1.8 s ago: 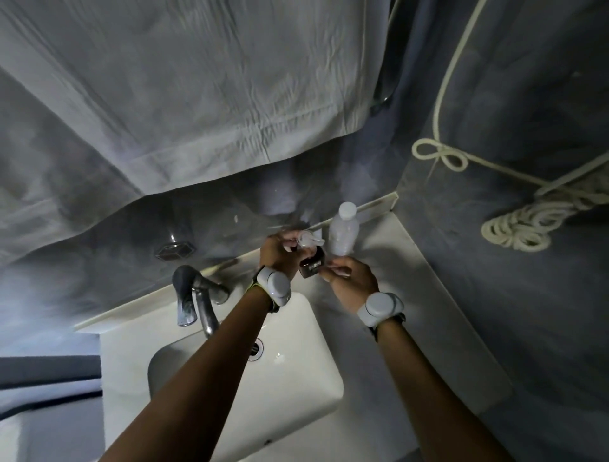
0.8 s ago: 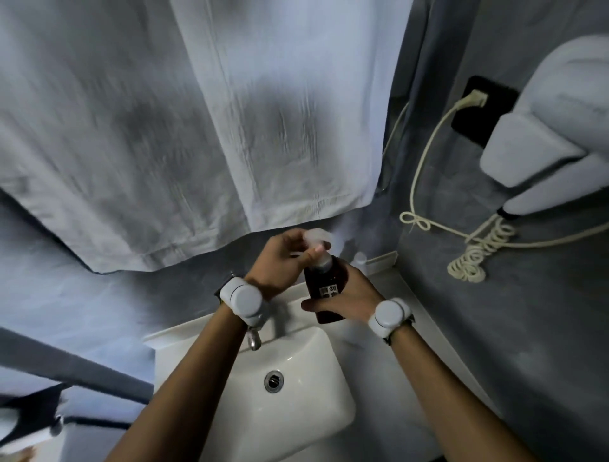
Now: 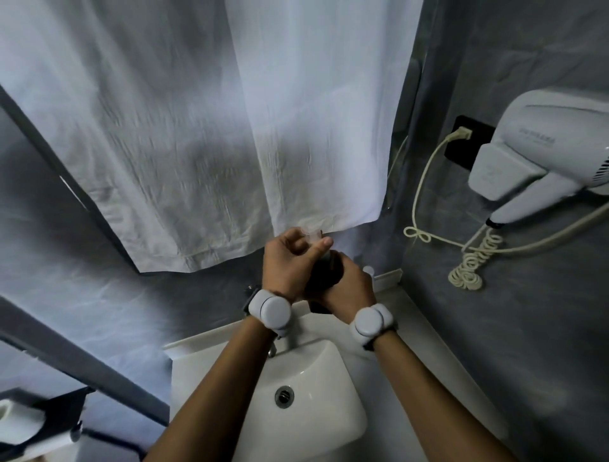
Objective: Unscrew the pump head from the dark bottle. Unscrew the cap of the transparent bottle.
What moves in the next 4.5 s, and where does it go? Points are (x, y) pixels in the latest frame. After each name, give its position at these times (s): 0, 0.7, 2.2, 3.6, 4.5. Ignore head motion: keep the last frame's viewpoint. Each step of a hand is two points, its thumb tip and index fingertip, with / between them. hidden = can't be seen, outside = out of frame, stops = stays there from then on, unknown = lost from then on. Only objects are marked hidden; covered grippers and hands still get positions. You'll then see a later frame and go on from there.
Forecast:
dark brown square bottle: (324, 279) (323, 284) (329, 278) (390, 302) (411, 326)
white pump head with tube: (313, 239) (309, 241) (323, 236) (373, 216) (367, 324)
left hand: (329, 240)/(321, 241) (327, 249)/(306, 248) (343, 239)/(318, 242) (375, 211)/(374, 211) (372, 316)/(360, 323)
right hand: (299, 289)/(313, 269) (294, 301)/(316, 273) (304, 293)/(325, 263) (368, 315)/(387, 293) (394, 343)/(404, 320)

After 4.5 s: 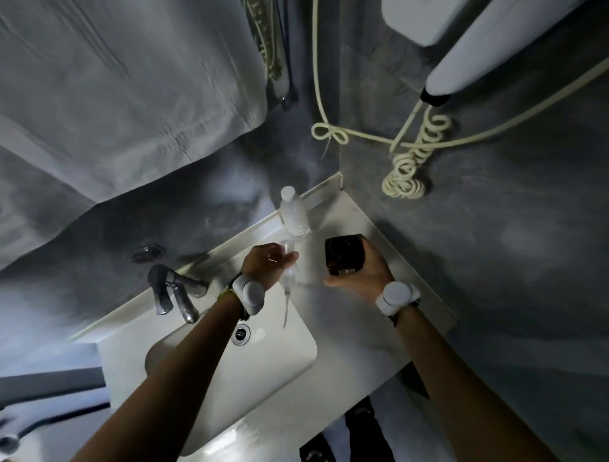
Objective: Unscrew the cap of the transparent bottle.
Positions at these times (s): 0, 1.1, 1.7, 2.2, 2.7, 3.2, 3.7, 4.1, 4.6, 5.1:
dark brown square bottle: (344, 255) (345, 277) stops
white pump head with tube: (288, 269) (305, 290) (299, 298) stops
transparent plastic bottle: (295, 215) (295, 215) (295, 215) (295, 215) (298, 214) (300, 216) (294, 217) (233, 243) (160, 332) (138, 345)
small white bottle cap: (288, 193) (288, 193) (288, 193) (288, 193) (288, 192) (284, 189) (279, 177) (209, 171) (82, 248) (43, 267)
left hand: (298, 253)/(282, 266) (315, 284)/(302, 288) (308, 266)/(295, 267) (299, 215)/(279, 208) (297, 200)/(289, 185) (292, 195)/(284, 186) (288, 186)/(280, 175) (217, 182)/(213, 167) (63, 254)/(91, 232) (36, 277)/(42, 243)
right hand: (326, 281)/(337, 249) (335, 298)/(343, 268) (335, 302)/(345, 266) (330, 285)/(338, 243) (325, 253)/(336, 226) (325, 246)/(334, 227) (278, 238)/(301, 195) (213, 249)/(240, 199) (150, 335)/(155, 292) (104, 346)/(143, 292)

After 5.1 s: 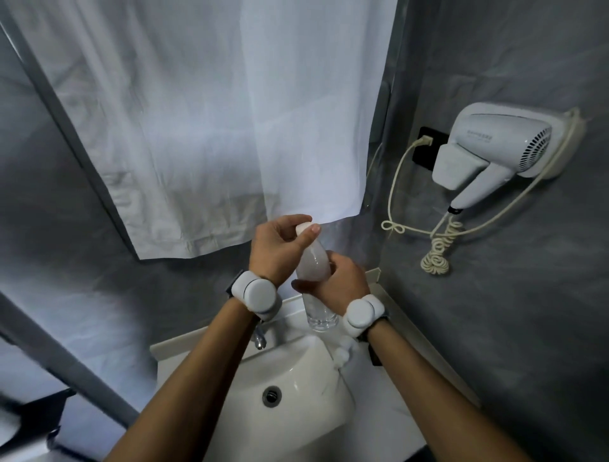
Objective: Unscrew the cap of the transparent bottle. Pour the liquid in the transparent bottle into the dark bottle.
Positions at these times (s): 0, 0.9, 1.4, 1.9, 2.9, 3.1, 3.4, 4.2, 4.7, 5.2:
transparent plastic bottle: (316, 281) (307, 284) (308, 292) (324, 286) (392, 288) (407, 290) (422, 299) (427, 335) (426, 348) (422, 344)
small white bottle cap: (304, 230) (291, 233) (300, 235) (306, 233) (364, 226) (371, 246) (375, 286) (378, 376) (376, 389) (374, 388)
left hand: (317, 226)/(311, 220) (299, 231)/(298, 229) (300, 233)/(310, 233) (328, 231)/(309, 233) (374, 220)/(373, 229) (374, 233)/(375, 247) (383, 274)/(379, 285) (385, 373)/(381, 369) (384, 382)/(379, 391) (384, 368)/(368, 345)
right hand: (293, 283)/(310, 266) (282, 289)/(302, 269) (288, 301)/(300, 282) (302, 292)/(318, 272) (375, 293)/(393, 279) (391, 294)/(408, 281) (410, 298)/(423, 287) (413, 332)/(428, 319) (412, 343)/(427, 330) (410, 341)/(422, 328)

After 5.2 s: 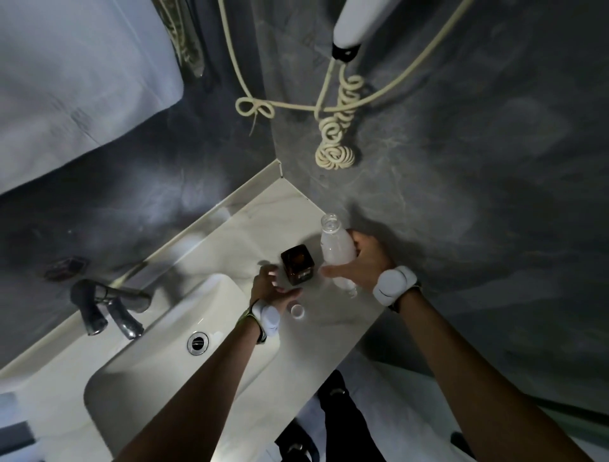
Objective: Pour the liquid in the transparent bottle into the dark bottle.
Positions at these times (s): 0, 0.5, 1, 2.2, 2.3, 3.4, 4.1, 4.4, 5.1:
dark brown square bottle: (298, 264) (296, 263) (283, 250) (40, 284) (4, 296) outside outside outside outside
transparent plastic bottle: (339, 254) (338, 250) (325, 239) (77, 258) (36, 262) outside outside outside outside
left hand: (300, 297)/(279, 273) (304, 279)/(289, 254) (289, 271)/(278, 244) (3, 333)/outside outside outside outside outside outside
right hand: (319, 271)/(334, 243) (318, 267)/(332, 240) (308, 257)/(318, 230) (80, 301)/(52, 253) (53, 312)/(16, 259) outside outside outside outside

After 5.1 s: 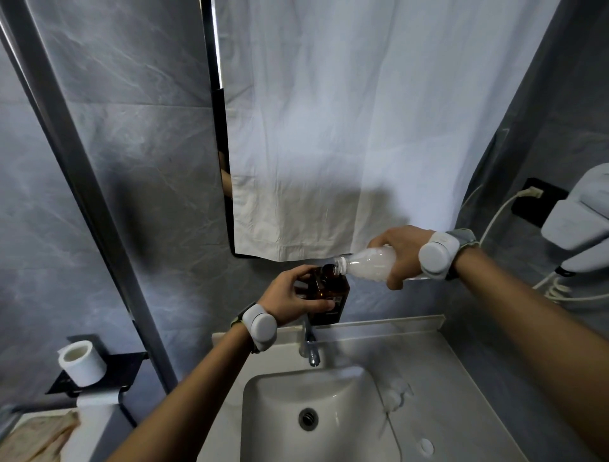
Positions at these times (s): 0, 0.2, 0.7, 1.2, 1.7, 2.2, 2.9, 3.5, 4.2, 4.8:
dark brown square bottle: (326, 295) (327, 295) (331, 297) (334, 302) (333, 304) (333, 306) (336, 306) (335, 308) (333, 313) (334, 314)
transparent plastic bottle: (380, 265) (380, 265) (383, 267) (386, 271) (386, 271) (386, 273) (389, 273) (387, 274) stops
left hand: (332, 304)/(327, 269) (332, 305)/(328, 271) (335, 307)/(330, 274) (338, 312)/(332, 278) (337, 315)/(331, 280) (337, 315)/(332, 280) (341, 317)/(335, 282) (341, 320)/(335, 285) (340, 325)/(335, 290) (339, 327)/(334, 292)
right hand: (391, 287)/(372, 262) (391, 287)/(372, 262) (397, 290)/(378, 268) (397, 294)/(379, 272) (399, 295)/(379, 274) (401, 295)/(381, 273) (403, 296)/(382, 271) (405, 296)/(380, 270) stops

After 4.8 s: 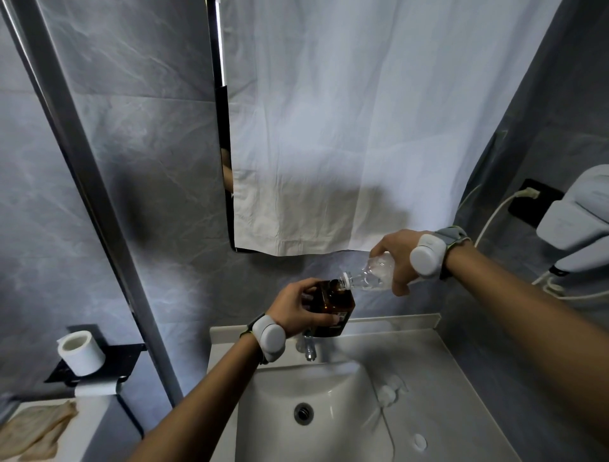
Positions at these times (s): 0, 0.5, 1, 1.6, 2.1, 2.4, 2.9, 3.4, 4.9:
dark brown square bottle: (331, 308) (332, 310) (332, 309) (332, 309) (334, 311) (333, 312) (342, 312) (370, 313) (442, 371)
transparent plastic bottle: (381, 272) (380, 272) (381, 272) (381, 271) (380, 272) (379, 273) (388, 277) (421, 290) (508, 386)
left hand: (336, 320)/(332, 286) (336, 321)/(332, 288) (337, 321)/(332, 287) (337, 322)/(332, 288) (340, 324)/(334, 289) (339, 325)/(335, 291) (348, 325)/(344, 293) (375, 325)/(373, 294) (445, 382)/(438, 358)
right hand: (400, 293)/(374, 264) (398, 292)/(372, 261) (402, 294)/(373, 270) (404, 296)/(376, 274) (404, 296)/(373, 272) (403, 294)/(372, 272) (414, 296)/(382, 272) (436, 311)/(412, 276) (484, 389)/(503, 373)

